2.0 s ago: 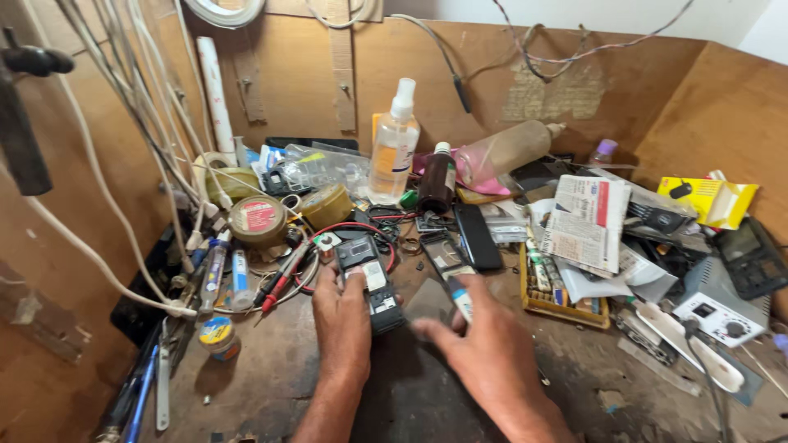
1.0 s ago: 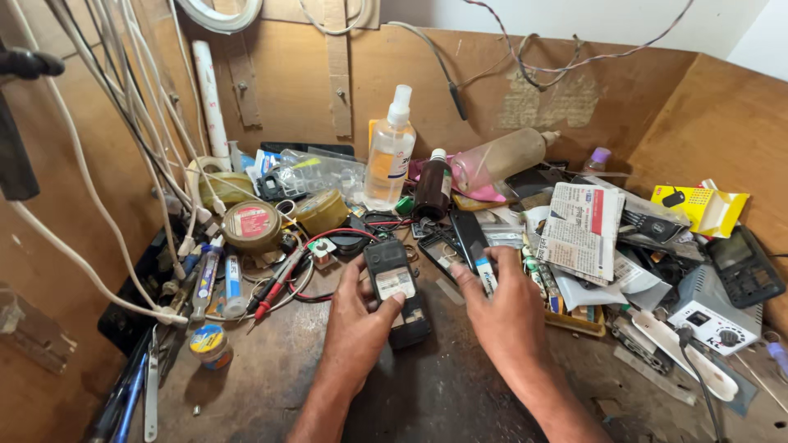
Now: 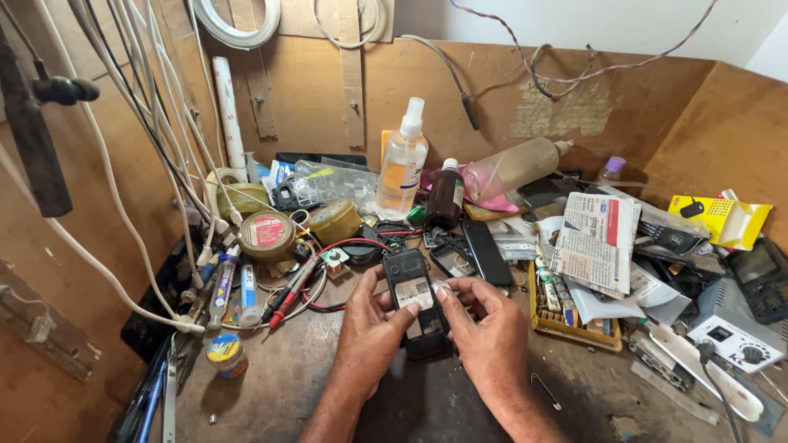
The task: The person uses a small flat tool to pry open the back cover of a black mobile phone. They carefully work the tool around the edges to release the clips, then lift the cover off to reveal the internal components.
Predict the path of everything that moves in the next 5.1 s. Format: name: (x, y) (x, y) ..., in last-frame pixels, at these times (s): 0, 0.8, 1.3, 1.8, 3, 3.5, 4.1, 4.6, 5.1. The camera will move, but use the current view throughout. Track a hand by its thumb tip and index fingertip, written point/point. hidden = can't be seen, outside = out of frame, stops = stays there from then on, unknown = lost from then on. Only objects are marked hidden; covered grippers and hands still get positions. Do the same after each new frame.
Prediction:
black keypad mobile phone: (416, 304) (394, 295) (376, 305) (390, 311) (400, 293) (415, 305) stops
small flat metal pry tool: (451, 299) (468, 284) (456, 299) (462, 300) (464, 295) (458, 304) (452, 308) (447, 297) (459, 310)
left hand: (417, 307)/(403, 267) (384, 287)/(390, 256) (374, 271)/(440, 277) (389, 276)/(449, 295) (391, 282)/(386, 271) (412, 302)/(404, 262) stops
right hand: (441, 290)/(442, 288) (466, 287)/(466, 281) (454, 300)/(456, 295) (457, 300)/(456, 294) (457, 295)/(461, 292) (443, 295)/(446, 294) (434, 291)/(443, 291) (445, 289)/(448, 296) (442, 293)/(443, 294)

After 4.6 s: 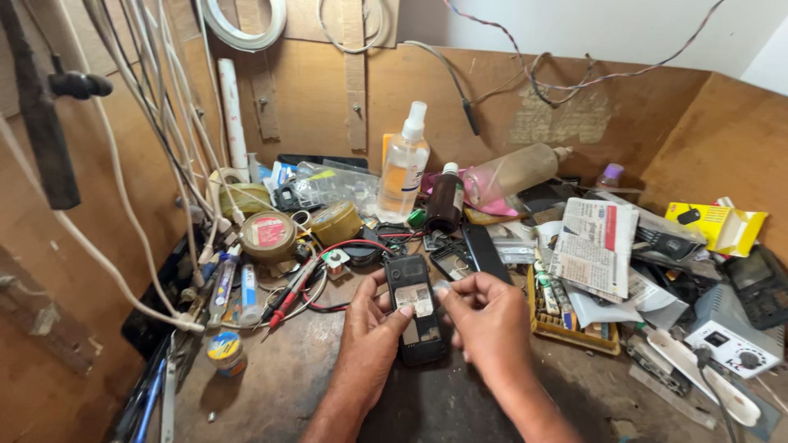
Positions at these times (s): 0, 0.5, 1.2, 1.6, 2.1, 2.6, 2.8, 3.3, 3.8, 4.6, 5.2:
black keypad mobile phone: (416, 310) (414, 307) (413, 303) (423, 284) (425, 289) (426, 289) (428, 290) (430, 291) (426, 282) (425, 277) (425, 295)
small flat metal pry tool: (446, 300) (458, 314) (446, 308) (464, 288) (469, 299) (472, 304) (473, 297) (471, 299) (474, 319) (473, 310) (472, 306)
left hand: (413, 308)/(402, 270) (409, 304)/(400, 267) (408, 299)/(399, 264) (417, 280)/(405, 251) (426, 298)/(419, 257) (428, 295)/(420, 259) (427, 295)/(418, 259) (431, 296)/(430, 264) (429, 291)/(428, 259) (428, 283)/(426, 250) (429, 298)/(423, 268)
right hand: (444, 293)/(446, 300) (441, 297)/(442, 297) (437, 291)/(440, 296) (456, 285)/(460, 285) (455, 290)/(460, 286) (457, 296)/(463, 289) (461, 294)/(467, 288) (463, 299)/(465, 289) (460, 306)/(464, 292) (459, 301)/(466, 296) (469, 311)/(472, 304)

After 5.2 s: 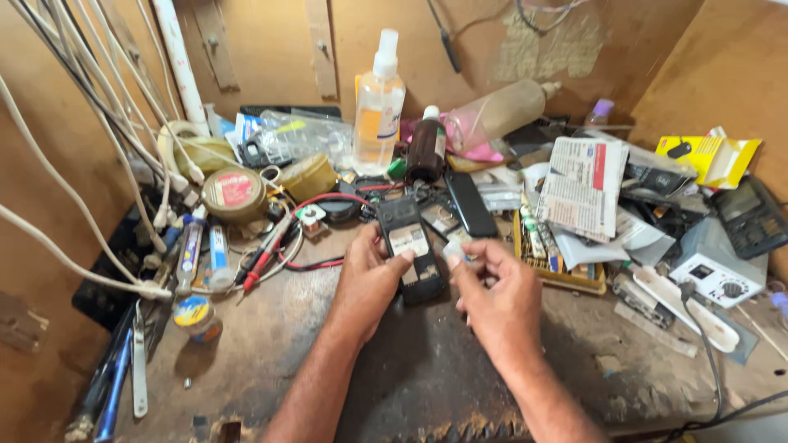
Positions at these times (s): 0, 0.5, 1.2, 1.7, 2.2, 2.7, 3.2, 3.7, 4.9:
small flat metal pry tool: (458, 257) (465, 282) (465, 298) (472, 299) (482, 298) (481, 295) (452, 267) (440, 250) (448, 258)
right hand: (455, 263)/(458, 256) (447, 267)/(450, 254) (442, 261)/(443, 261) (456, 265)/(450, 259) (462, 263)/(448, 259) (464, 261)/(455, 256) (443, 258)/(444, 246) stops

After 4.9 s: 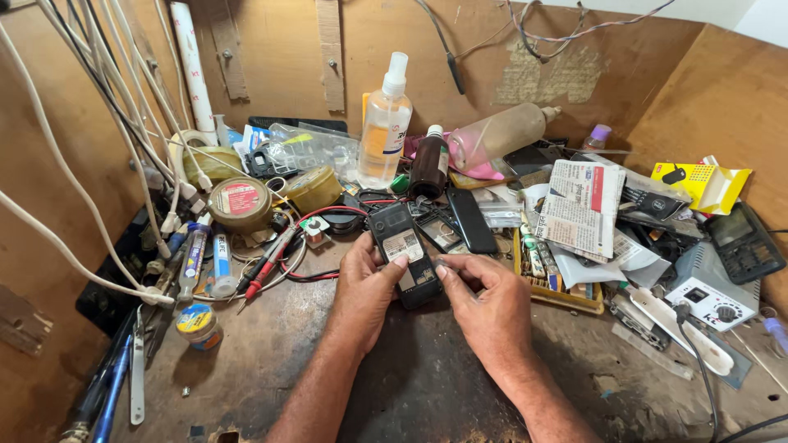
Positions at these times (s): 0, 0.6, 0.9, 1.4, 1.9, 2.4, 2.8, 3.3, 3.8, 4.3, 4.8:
black keypad mobile phone: (405, 255) (406, 255) (401, 252) (397, 246) (399, 246) (402, 249) (405, 248) (420, 264) (421, 271) stops
small flat metal pry tool: (448, 273) (456, 296) (462, 301) (453, 275) (465, 290) (465, 306) (474, 310) (480, 305) (470, 287) (447, 252) (454, 255)
left hand: (405, 257)/(400, 228) (407, 257)/(402, 229) (402, 253)/(401, 230) (398, 246)/(391, 218) (399, 245)/(391, 219) (402, 244)/(394, 217) (404, 246)/(398, 220) (417, 245)/(406, 225) (419, 262)/(403, 218) stops
right hand: (441, 272)/(442, 259) (438, 266)/(440, 266) (445, 266)/(442, 259) (450, 278)/(450, 265) (447, 280)/(448, 263) (444, 279)/(443, 273) (453, 276)/(450, 271) (467, 273)/(464, 262) (458, 266)/(457, 258) (446, 253)/(449, 242) (447, 255)/(451, 243)

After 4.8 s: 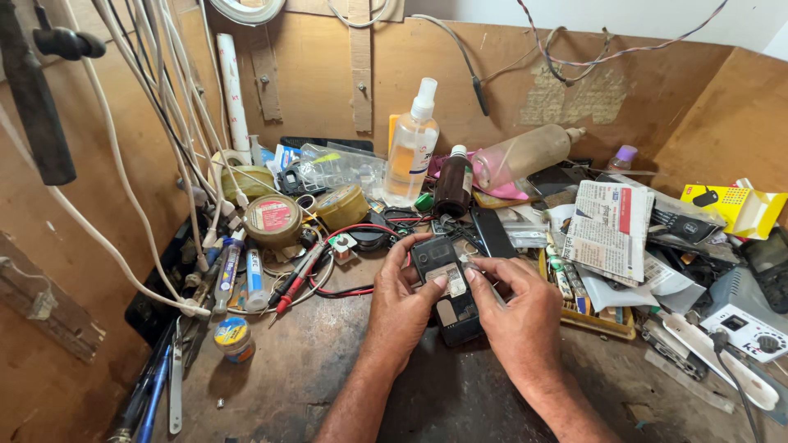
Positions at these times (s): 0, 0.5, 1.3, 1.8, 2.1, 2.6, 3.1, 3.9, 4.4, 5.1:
black keypad mobile phone: (448, 290) (449, 289) (449, 291) (414, 289) (421, 292) stops
small flat metal pry tool: (478, 273) (469, 266) (491, 301) (481, 296) (459, 289) (450, 302) stops
left hand: (445, 282)/(433, 236) (446, 280)/(430, 237) (445, 283)/(433, 235) (409, 271)/(384, 231) (414, 278)/(391, 240) (407, 274)/(398, 250) (398, 274)/(397, 259) stops
right hand: (471, 274)/(475, 262) (468, 266)/(470, 266) (475, 272)/(470, 270) (477, 275)/(475, 272) (463, 287)/(466, 279) (456, 294)/(459, 288) (456, 295)/(460, 292) (456, 295)/(460, 292) stops

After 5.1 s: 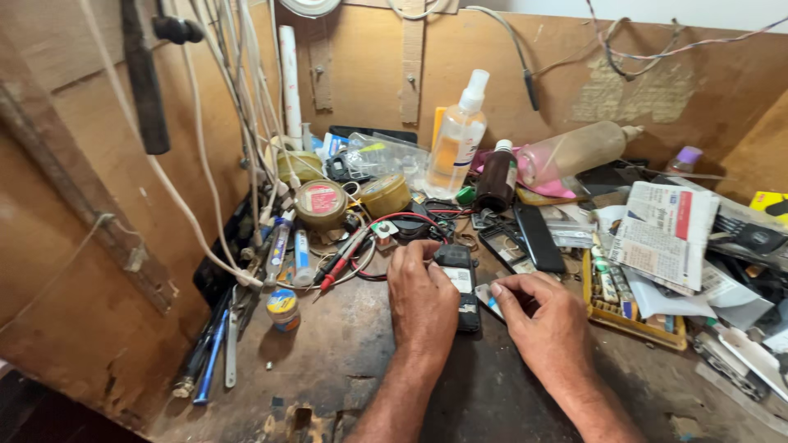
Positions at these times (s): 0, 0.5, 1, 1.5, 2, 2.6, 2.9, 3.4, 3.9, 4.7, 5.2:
black keypad mobile phone: (458, 287) (460, 286) (461, 280) (455, 276) (468, 274) (460, 284) (463, 282) (468, 287) stops
small flat metal pry tool: (490, 302) (491, 301) (496, 309) (495, 310) (503, 312) (503, 312) (509, 308) (512, 306) (513, 307) (512, 305) (521, 304)
left hand: (433, 266)/(433, 249) (438, 266)/(433, 249) (479, 290)/(440, 242) (471, 283)/(436, 237) (489, 273)/(448, 236) (464, 271)/(444, 245) (461, 264)/(451, 235) (463, 268)/(451, 237) (464, 273)/(450, 230) stops
right hand: (496, 289)/(502, 285) (498, 290)/(504, 286) (498, 291)/(503, 286) (498, 290)/(504, 284) (491, 311)/(500, 294) (490, 309)/(502, 299) (491, 304)/(505, 302) (495, 302)/(510, 298) (494, 303)/(510, 299) (496, 302)/(512, 297) (499, 295)/(514, 290)

